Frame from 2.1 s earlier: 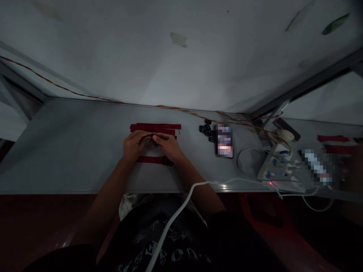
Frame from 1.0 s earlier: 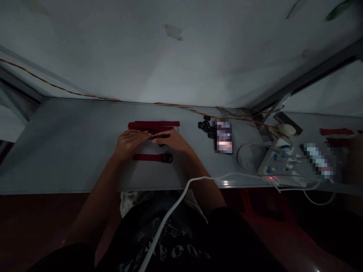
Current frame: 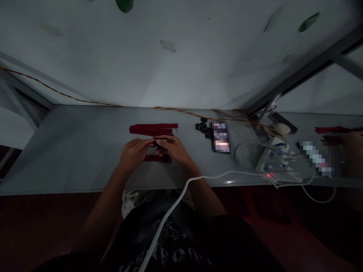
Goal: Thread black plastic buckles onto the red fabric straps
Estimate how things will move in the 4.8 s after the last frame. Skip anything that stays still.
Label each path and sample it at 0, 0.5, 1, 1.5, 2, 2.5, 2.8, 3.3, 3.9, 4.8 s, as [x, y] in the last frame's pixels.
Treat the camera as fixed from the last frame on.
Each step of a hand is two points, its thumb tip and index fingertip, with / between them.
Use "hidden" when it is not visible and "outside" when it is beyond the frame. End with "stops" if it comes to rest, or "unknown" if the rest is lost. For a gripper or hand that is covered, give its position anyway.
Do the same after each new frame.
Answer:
red fabric strap with black buckles: [153, 141] [147, 139] [150, 138] [152, 145] [153, 153] [150, 157] [150, 157] [150, 159] [152, 145] [153, 149]
left hand: [150, 143]/[154, 142] [151, 147]/[149, 147] [153, 146]/[149, 140] [147, 148]/[151, 151] [145, 150]/[149, 156] [144, 158]/[148, 164] [142, 156]/[146, 163] [140, 161]/[149, 163] [148, 146]/[152, 145] [158, 158]/[160, 152]
right hand: [156, 141]/[154, 139] [160, 138]/[157, 130] [155, 145]/[154, 136] [151, 152]/[154, 144] [153, 161]/[156, 152] [161, 161]/[157, 151] [161, 162]/[157, 153] [159, 161]/[156, 158] [159, 144]/[161, 142] [167, 163]/[165, 160]

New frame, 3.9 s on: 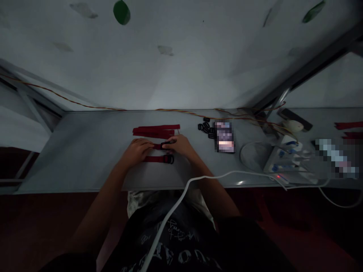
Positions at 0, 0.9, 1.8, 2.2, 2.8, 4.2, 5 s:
red fabric strap: [154, 134] [154, 134] [155, 135] [151, 139] [151, 139] [174, 139] [174, 140]
black plastic buckle: hidden hidden [200, 132] [191, 136] [173, 135] [195, 140] [195, 140]
black plastic buckle: hidden hidden hidden [211, 135] [211, 135] hidden [194, 125]
left hand: [151, 147]/[155, 146] [161, 159]/[162, 154] [164, 140]/[168, 138] [168, 142]/[171, 136] [170, 135]/[171, 135] [162, 138]/[163, 138] [139, 150]/[140, 149]
right hand: [161, 145]/[164, 143] [170, 164]/[168, 161] [200, 135]/[199, 130] [193, 138]/[192, 134] [174, 137]/[173, 135] [207, 139]/[204, 137] [188, 131]/[189, 129]

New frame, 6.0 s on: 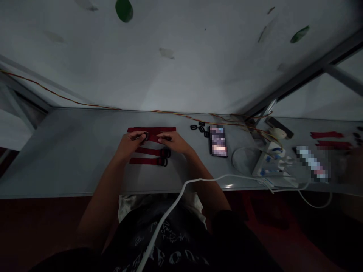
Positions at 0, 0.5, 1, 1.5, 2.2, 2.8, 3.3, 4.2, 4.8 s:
red fabric strap: [162, 139] [161, 139] [159, 139] [165, 139] [161, 141] [161, 139] [150, 135] [153, 140] [157, 139]
black plastic buckle: [146, 136] [152, 137] [160, 139] [162, 137] [159, 139] [156, 139] [161, 138] hidden hidden
left hand: [148, 135]/[148, 134] [152, 136]/[151, 135] [159, 140]/[158, 137] [163, 135]/[162, 136] [160, 137]/[159, 136] [157, 136]/[155, 138] [140, 130]/[139, 135] [158, 143]/[160, 136] [156, 134]/[158, 130]
right hand: [158, 140]/[155, 139] [161, 139]/[158, 138] [162, 137]/[157, 134] [167, 133]/[165, 133] [161, 140]/[160, 140] [154, 145]/[155, 134] [158, 141]/[156, 133] [169, 140]/[168, 138] [159, 135]/[162, 134]

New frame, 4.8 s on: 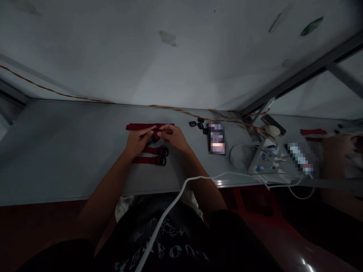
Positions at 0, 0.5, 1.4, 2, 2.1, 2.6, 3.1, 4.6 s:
red fabric strap: [154, 137] [157, 138] [162, 134] [155, 133] [155, 133] [154, 133] stops
left hand: [153, 131]/[156, 127] [157, 137]/[158, 131] [159, 138]/[160, 137] [155, 134]/[154, 128] [154, 134]/[154, 129] [153, 135]/[155, 131] [157, 137]/[159, 132] [145, 134]/[151, 132]
right hand: [157, 133]/[160, 131] [159, 134]/[166, 134] [165, 126]/[164, 130] [158, 132]/[156, 130] [156, 134]/[155, 131] [157, 135]/[157, 134] [157, 135]/[159, 132] [154, 139]/[150, 133]

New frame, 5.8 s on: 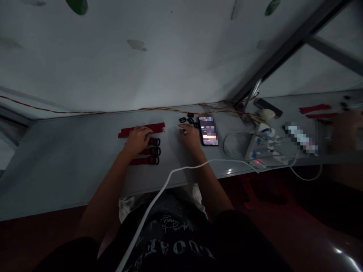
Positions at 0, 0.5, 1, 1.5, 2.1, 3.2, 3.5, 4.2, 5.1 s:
red fabric strap: [140, 133] [138, 136] [138, 139] [138, 135] [141, 134] [159, 132] stops
black plastic buckle: [183, 119] [179, 122] [173, 126] [157, 129] [159, 133] [180, 132] [177, 134] stops
black plastic buckle: [191, 115] [191, 115] [191, 115] [191, 115] [191, 115] [191, 115] [190, 116] [161, 118] [137, 126]
left hand: [148, 136]/[154, 133] [155, 134]/[155, 132] [153, 131]/[155, 131] [148, 128]/[151, 131] [158, 131]/[156, 137] [147, 129]/[143, 130] [146, 133]/[145, 131] [139, 130]/[140, 128] [136, 125]/[138, 125]
right hand: [180, 130]/[176, 125] [178, 124]/[179, 120] [173, 127]/[175, 125] [159, 127]/[160, 126] [161, 132]/[158, 131] [180, 130]/[176, 129] [188, 122]/[186, 121] [161, 118]/[163, 117] [142, 127]/[141, 129]

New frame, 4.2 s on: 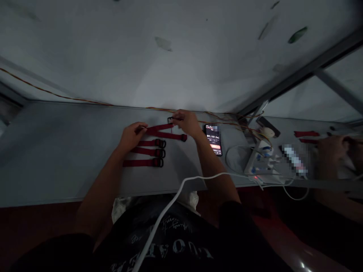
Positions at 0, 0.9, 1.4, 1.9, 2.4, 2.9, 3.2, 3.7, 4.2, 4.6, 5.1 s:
red fabric strap: [163, 135] [165, 135] [166, 134] [165, 134] [164, 135] [163, 136] [160, 138] [154, 133] [154, 133] [154, 131] [142, 133]
black plastic buckle: [170, 120] [145, 125] [149, 128] [149, 134] stops
left hand: [147, 129]/[148, 127] [146, 124]/[146, 124] [147, 127]/[149, 126] [150, 129]/[149, 126] [151, 132]/[149, 126] [151, 132]/[148, 127] [152, 132]/[149, 127] [153, 132]/[151, 129] [153, 133]/[152, 130] [151, 131]/[148, 127] [131, 131]/[127, 128]
right hand: [171, 121]/[172, 119] [151, 127]/[149, 129] [152, 128]/[152, 129] [151, 134]/[153, 132] [151, 131]/[150, 128] [151, 133]/[151, 131] [152, 126]/[155, 126] [153, 131]/[154, 130] [151, 131]/[155, 132] [147, 138]/[150, 128] [148, 139]/[149, 131]

